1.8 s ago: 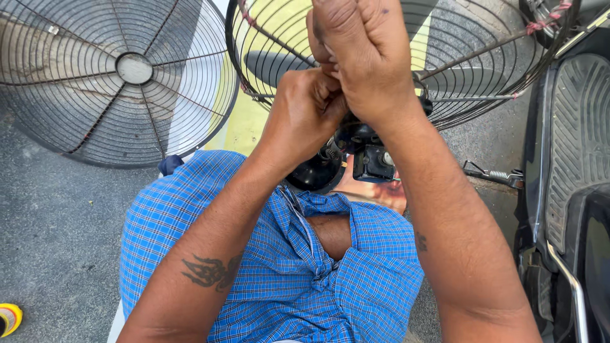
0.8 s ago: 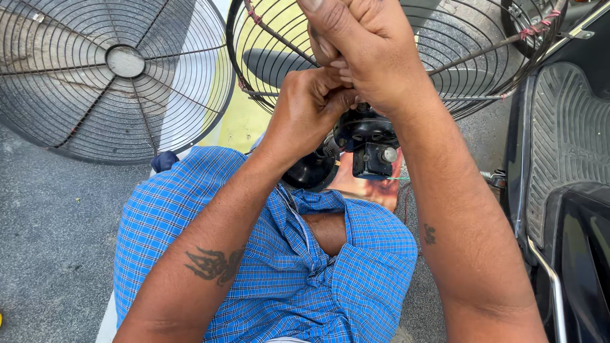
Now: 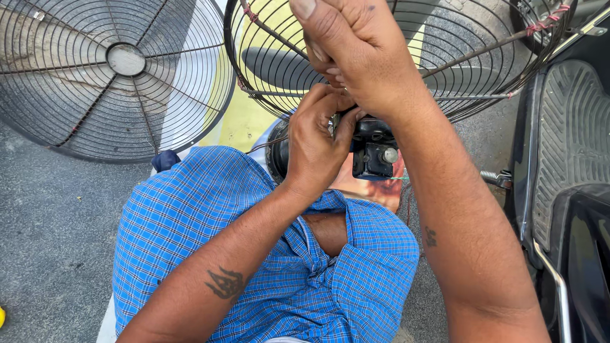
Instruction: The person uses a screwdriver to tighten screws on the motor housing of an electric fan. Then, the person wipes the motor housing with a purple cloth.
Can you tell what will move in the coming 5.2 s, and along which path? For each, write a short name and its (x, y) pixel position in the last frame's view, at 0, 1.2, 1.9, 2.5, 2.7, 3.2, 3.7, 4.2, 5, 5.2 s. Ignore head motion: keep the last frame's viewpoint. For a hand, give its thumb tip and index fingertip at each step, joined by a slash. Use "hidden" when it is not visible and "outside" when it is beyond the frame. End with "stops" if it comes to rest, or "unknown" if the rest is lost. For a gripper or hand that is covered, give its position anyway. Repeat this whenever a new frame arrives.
black electric table fan: (370, 114) (367, 114) (376, 110) (380, 111) (383, 111) (376, 112) (376, 111) (369, 95) (378, 87) (377, 89)
dark-handled screwdriver: hidden hidden hidden hidden (365, 48) (399, 86) (429, 118) (455, 146) (436, 132) (432, 129)
left hand: (360, 113)/(356, 103) (353, 104)/(355, 95) (359, 101)/(360, 90) (357, 94)/(358, 87) (363, 95)/(362, 89) (361, 96)/(363, 88) (375, 89)/(370, 62) (397, 154)/(410, 87) (389, 130)/(404, 95) (387, 128)/(403, 95)
right hand: (304, 2)/(329, 61) (313, 8)/(336, 59) outside/(364, 38) outside/(360, 38) outside/(363, 30) outside/(371, 21) outside/(428, 24) outside/(532, 163) (588, 167)/(493, 176) (583, 160)/(493, 171)

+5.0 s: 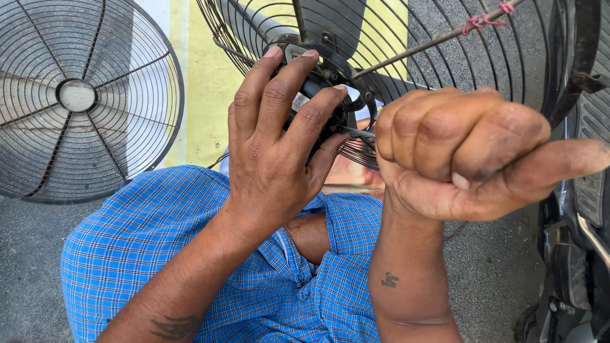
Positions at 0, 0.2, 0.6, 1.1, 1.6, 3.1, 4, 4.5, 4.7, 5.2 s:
black electric table fan: (307, 91) (306, 93) (306, 98) (302, 90) (307, 92) (318, 107) (317, 107) (316, 103) (318, 105) (322, 106)
dark-handled screwdriver: (381, 139) (371, 139) (360, 141) (403, 155) (417, 153) (399, 155) (408, 149) (402, 148) stops
left hand: (339, 137)/(337, 96) (336, 135)/(337, 96) (333, 135)/(339, 94) (342, 131)/(340, 123) (343, 139)/(352, 97) (341, 159)/(334, 86) (333, 130)/(345, 91) (340, 136)/(333, 90) (333, 137)/(334, 92) (335, 137)/(334, 93)
right hand: (608, 171)/(469, 188) (593, 168)/(466, 184) (500, 171)/(432, 198) (543, 163)/(472, 153) (419, 162)/(420, 138) (417, 174)/(410, 151) (410, 168)/(419, 154) (407, 167)/(411, 150) (412, 165)/(415, 153) (405, 165)/(413, 155)

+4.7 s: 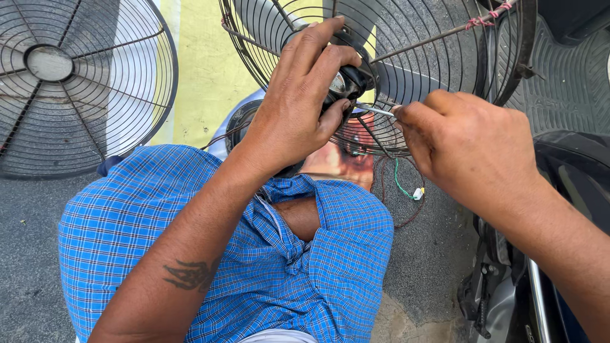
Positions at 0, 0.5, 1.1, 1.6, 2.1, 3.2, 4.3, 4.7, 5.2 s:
dark-handled screwdriver: (398, 115) (397, 115) (404, 110) (406, 118) (399, 114) (405, 120) (406, 116) (404, 113) (411, 111)
left hand: (342, 103)/(354, 60) (343, 103)/(354, 61) (343, 105)/(361, 64) (343, 104)/(359, 61) (345, 106)/(360, 61) (343, 132)/(364, 69) (362, 110)/(374, 69) (362, 101)/(370, 78) (359, 97)/(366, 80)
right hand: (405, 127)/(408, 118) (400, 126)/(407, 118) (402, 116)/(407, 110) (407, 129)/(413, 120) (406, 131)/(407, 118) (412, 131)/(408, 117) (427, 137)/(412, 114) (430, 135)/(410, 111) (417, 129)/(417, 112)

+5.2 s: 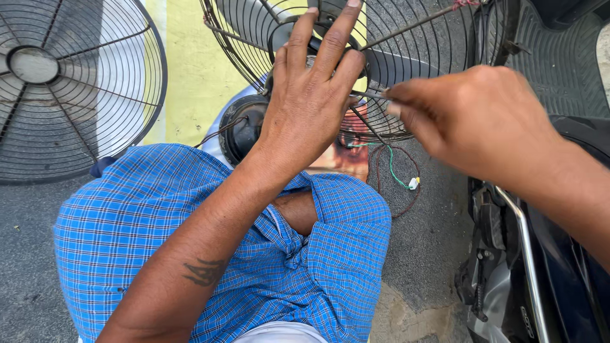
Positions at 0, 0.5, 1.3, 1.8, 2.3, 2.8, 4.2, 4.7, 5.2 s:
black electric table fan: (316, 63) (314, 65) (302, 67) (280, 59) stops
dark-handled screwdriver: (391, 98) (396, 104) (294, 180) (316, 145) (311, 149) hidden (300, 155) stops
left hand: (341, 88)/(346, 70) (337, 111)/(342, 50) (318, 117)/(290, 24) (210, 45)/(206, 47) (233, 117)/(224, 109) (243, 138)/(228, 112) (209, 140)/(207, 139) (209, 177)/(210, 173) (244, 180)/(241, 181)
right hand: (397, 116)/(397, 98) (392, 121)/(398, 100) (295, 185)/(296, 173) (319, 150)/(321, 143) (307, 157)/(318, 146) (290, 157)/(300, 141) (260, 152)/(267, 140) (259, 152)/(265, 139) (271, 154)/(279, 143)

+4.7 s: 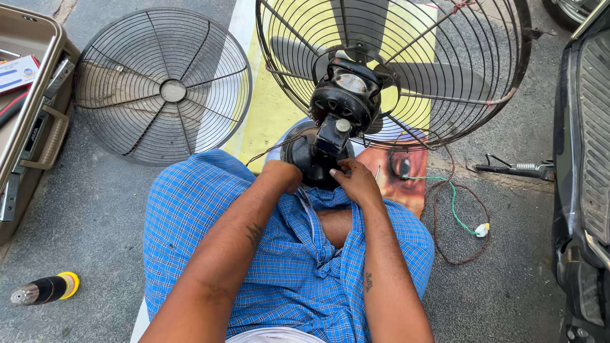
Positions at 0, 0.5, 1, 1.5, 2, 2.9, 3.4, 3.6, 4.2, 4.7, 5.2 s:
purple cloth with green trim: hidden hidden (275, 246) (275, 246) (275, 246) (248, 119) (244, 269) (230, 266) (314, 266) (314, 260) (319, 254)
left hand: (288, 188)/(289, 186) (315, 194)/(312, 195) (326, 255)/(335, 247) (320, 267)/(323, 256) (323, 283)/(324, 270) (305, 299)/(333, 276) (310, 297)/(320, 267) (306, 294)/(313, 278) (305, 304)/(297, 293) (303, 302)/(296, 292) (318, 294)/(318, 277)
right hand: (332, 171)/(340, 162) (342, 174)/(352, 165) (373, 215)/(375, 214) (336, 250)/(338, 246) (326, 221)/(328, 207) (312, 151)/(306, 134) (343, 245)/(350, 245) (332, 208)/(331, 203) (326, 213)/(324, 207) (362, 207)/(361, 204) (352, 215)/(356, 212)

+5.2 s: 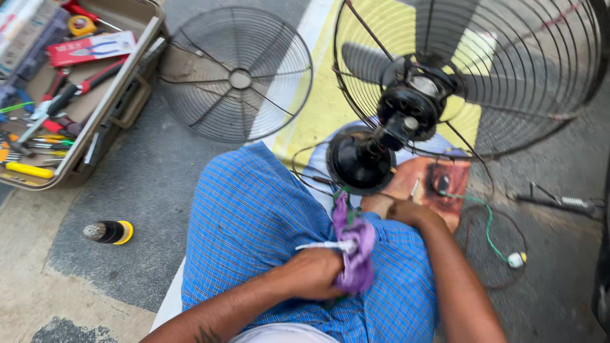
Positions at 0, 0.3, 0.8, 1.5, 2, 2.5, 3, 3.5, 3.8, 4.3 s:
purple cloth with green trim: (353, 248) (370, 224) (373, 228) (376, 229) (396, 233) (408, 227) (402, 238) (395, 218) (372, 191) (377, 180)
brown and green wire with white plug: (494, 245) (494, 245) (494, 245) (494, 245) (519, 235) (522, 230) (537, 235) (517, 231) stops
left hand: (343, 289)/(345, 273) (363, 263)/(364, 244) (361, 270)/(368, 249) (363, 274)/(369, 257) (363, 275)/(371, 252) (375, 255)/(381, 240) (385, 264)/(385, 248) (370, 225)/(371, 201) (368, 174)/(357, 150) (364, 185)/(356, 167)
right hand: (383, 221)/(387, 220) (367, 209)/(362, 206) (350, 210)/(350, 209) (351, 189)/(352, 184) (420, 219)/(425, 207) (451, 238)/(448, 227) (477, 190)/(479, 188) (388, 174)/(372, 169) (385, 169)/(372, 161) (396, 166)/(387, 161)

